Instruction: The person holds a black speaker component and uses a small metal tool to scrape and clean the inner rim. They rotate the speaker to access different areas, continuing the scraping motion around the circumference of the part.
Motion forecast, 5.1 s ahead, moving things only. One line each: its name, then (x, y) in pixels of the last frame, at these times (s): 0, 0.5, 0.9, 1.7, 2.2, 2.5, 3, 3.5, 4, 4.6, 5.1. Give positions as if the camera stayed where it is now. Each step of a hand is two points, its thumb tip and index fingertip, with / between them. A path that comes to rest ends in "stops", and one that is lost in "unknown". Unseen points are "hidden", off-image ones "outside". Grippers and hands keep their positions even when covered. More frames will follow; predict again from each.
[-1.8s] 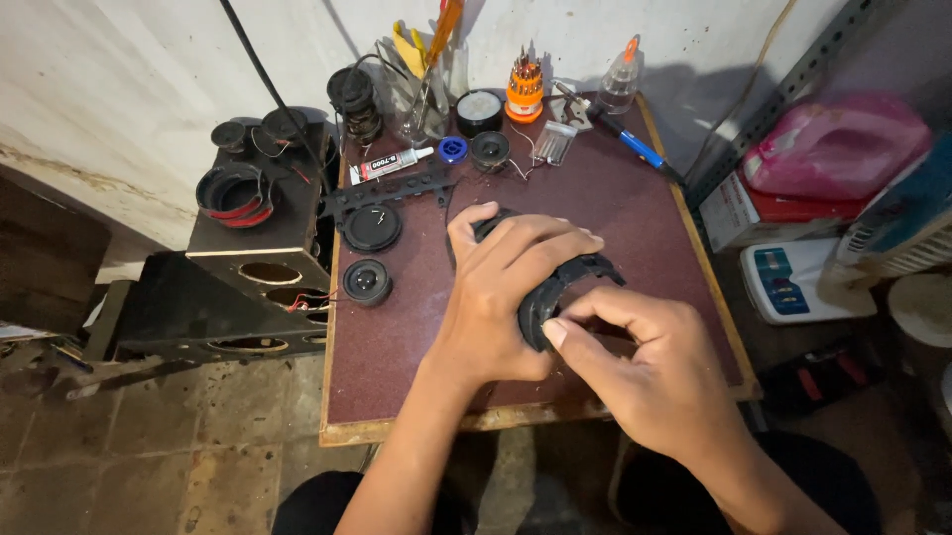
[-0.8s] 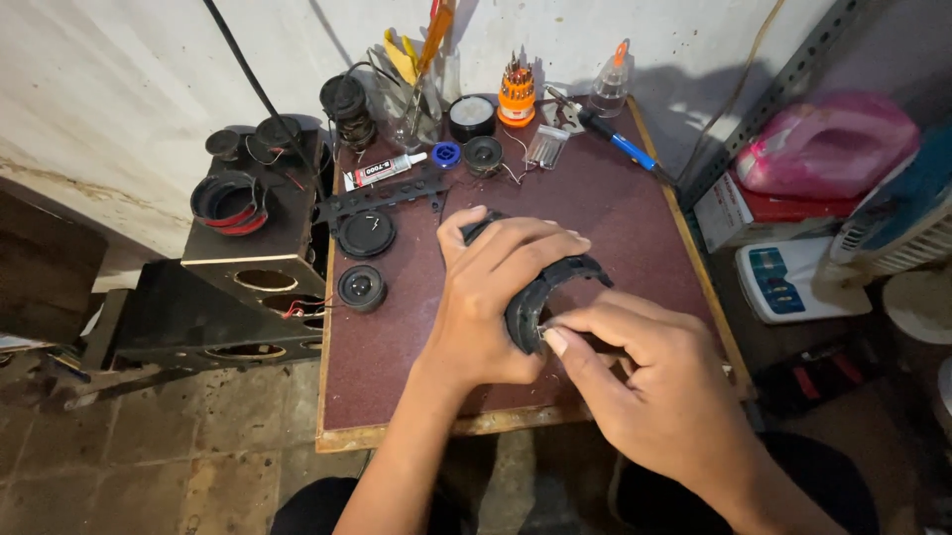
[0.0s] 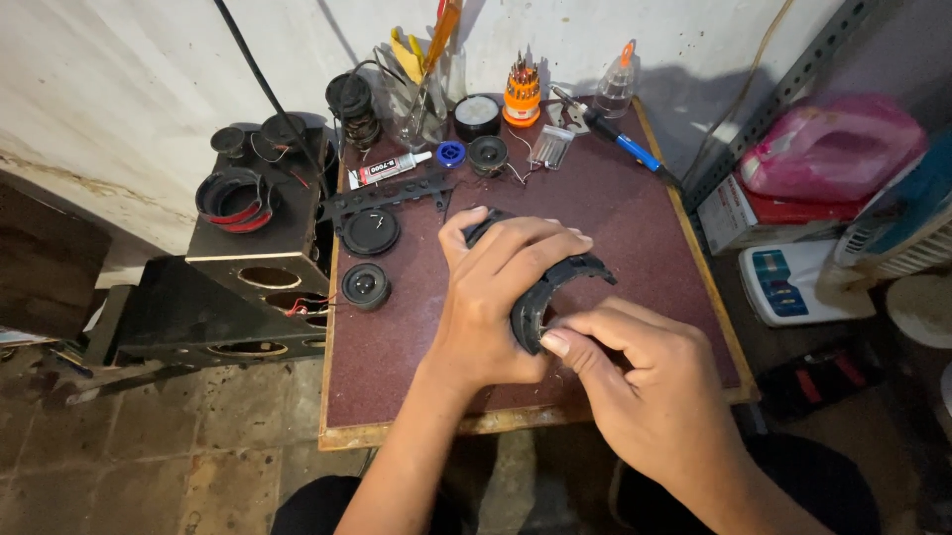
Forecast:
black curved speaker housing: (538, 281) (540, 283) (543, 283) (536, 284) (576, 294) (599, 264) (610, 253) (604, 244) (598, 244) (614, 242) (614, 241)
slim metal utility knife: (610, 357) (610, 356) (606, 351) (708, 297) hidden hidden hidden hidden hidden hidden hidden
left hand: (571, 316)/(585, 250) (566, 315)/(589, 249) (565, 316)/(588, 252) (550, 327)/(592, 257) (605, 337)/(637, 281) (618, 371)/(612, 237) (560, 290)/(564, 288) (527, 258)/(530, 260) (504, 270)/(519, 278) (548, 294)/(568, 278) (571, 294)/(563, 286)
right hand: (557, 334)/(560, 343) (552, 334)/(554, 348) (555, 332)/(562, 356) (601, 345)/(617, 275) (605, 253)/(593, 225) (631, 234)/(628, 212) (673, 213)/(647, 203) (676, 227)/(652, 202) (680, 226)/(657, 200) (644, 214)/(654, 200) (640, 216)/(650, 199)

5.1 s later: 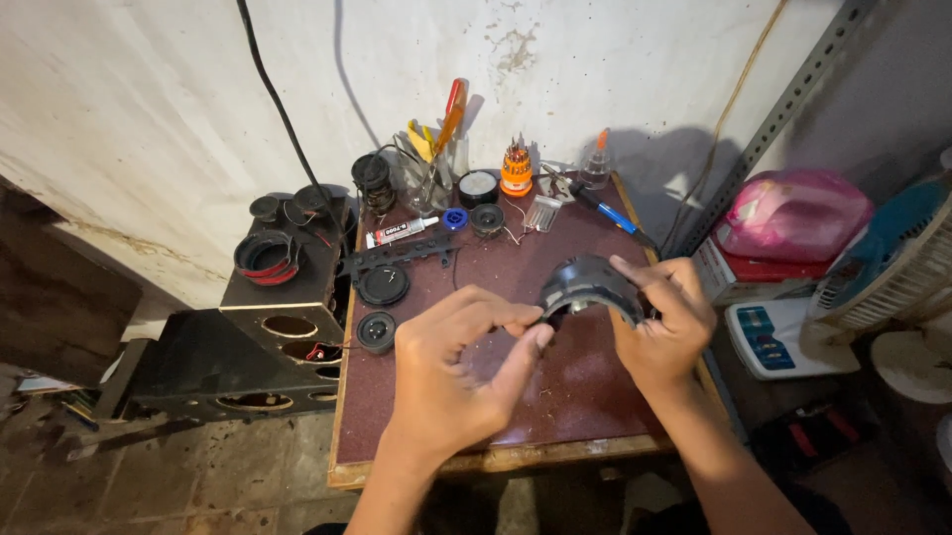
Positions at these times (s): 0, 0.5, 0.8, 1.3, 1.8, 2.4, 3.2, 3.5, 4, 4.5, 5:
black curved speaker housing: (586, 290) (570, 286) (566, 285) (559, 272) (535, 265) (480, 255) (413, 267) stops
left hand: (546, 327)/(541, 321) (527, 319)/(531, 315) (533, 325)/(534, 316) (534, 311)/(524, 303) (521, 353)/(510, 252) (502, 260)/(488, 225) (433, 268)/(393, 232) (429, 266)/(389, 230) (423, 277)/(392, 241) stops
right hand: (613, 271)/(619, 257) (596, 284)/(600, 264) (589, 288)/(594, 268) (580, 272)/(586, 254) (556, 257)/(544, 240) (582, 267)/(578, 280) (476, 362)/(512, 305) (462, 366)/(465, 314) (471, 426)/(458, 355) (502, 396)/(530, 355) (458, 386)/(434, 353)

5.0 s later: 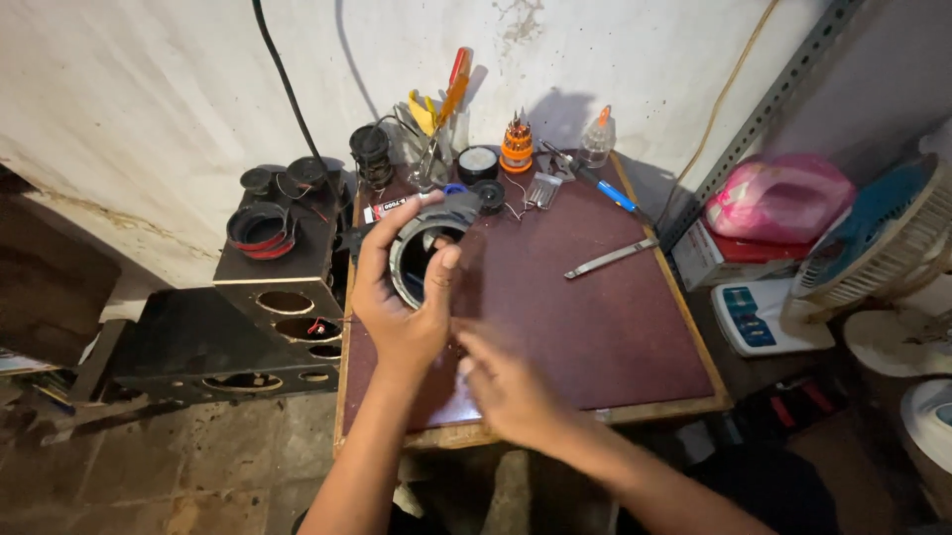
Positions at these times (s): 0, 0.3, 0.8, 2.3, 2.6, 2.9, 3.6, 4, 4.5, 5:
black curved speaker housing: (431, 238) (468, 256) (508, 253) (533, 257) stops
slim metal utility knife: (608, 259) (592, 267) (618, 240) (593, 293) (594, 296) (595, 301) (595, 304) (593, 304) (604, 301) (596, 303)
left hand: (450, 247)/(415, 205) (501, 260)/(467, 217) (568, 289)/(522, 225) (592, 307)/(550, 231) (582, 305)/(551, 233) (582, 304)/(555, 233) (592, 332)/(567, 243) (594, 324)/(569, 243) (591, 313)/(567, 243) (593, 316)/(569, 246)
right hand: (466, 357)/(442, 325) (604, 284)/(586, 261) (630, 247)/(614, 229) (559, 281)/(549, 280) (552, 284)/(546, 279) (554, 290)/(547, 286) (571, 293)/(542, 280) (569, 297)/(537, 284) (573, 286)/(545, 279) (570, 285)/(542, 279)

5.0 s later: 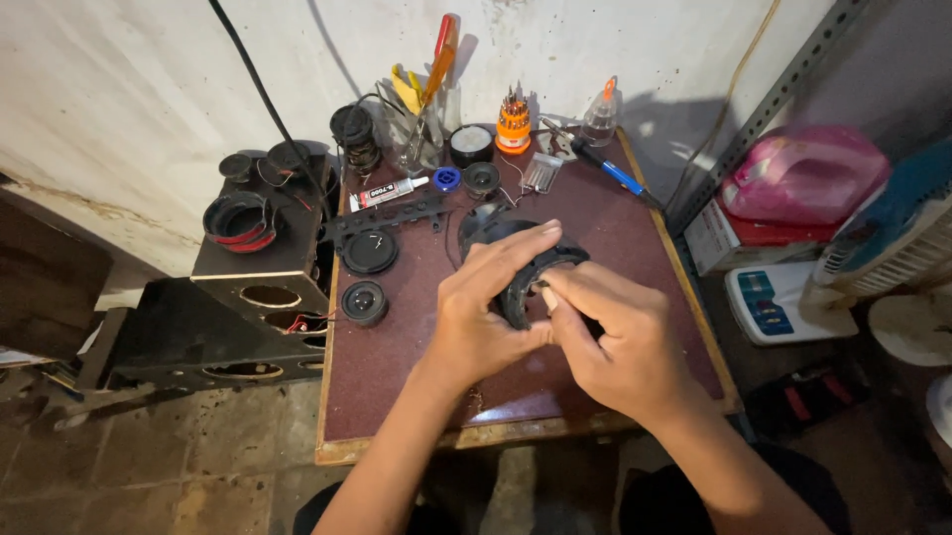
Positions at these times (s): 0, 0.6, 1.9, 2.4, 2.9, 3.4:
slim metal utility knife: (580, 317) (584, 312) (588, 308) (592, 304) (602, 309) (593, 311)
left hand: (586, 319)/(558, 240) (594, 329)/(563, 238) (579, 299)/(563, 235) (566, 291)/(564, 232) (595, 341)/(563, 230) (596, 332)/(567, 235)
right hand: (558, 285)/(527, 279) (564, 289)/(526, 278) (549, 277)/(539, 300) (556, 271)/(542, 298) (573, 280)/(549, 294) (566, 280)/(541, 289)

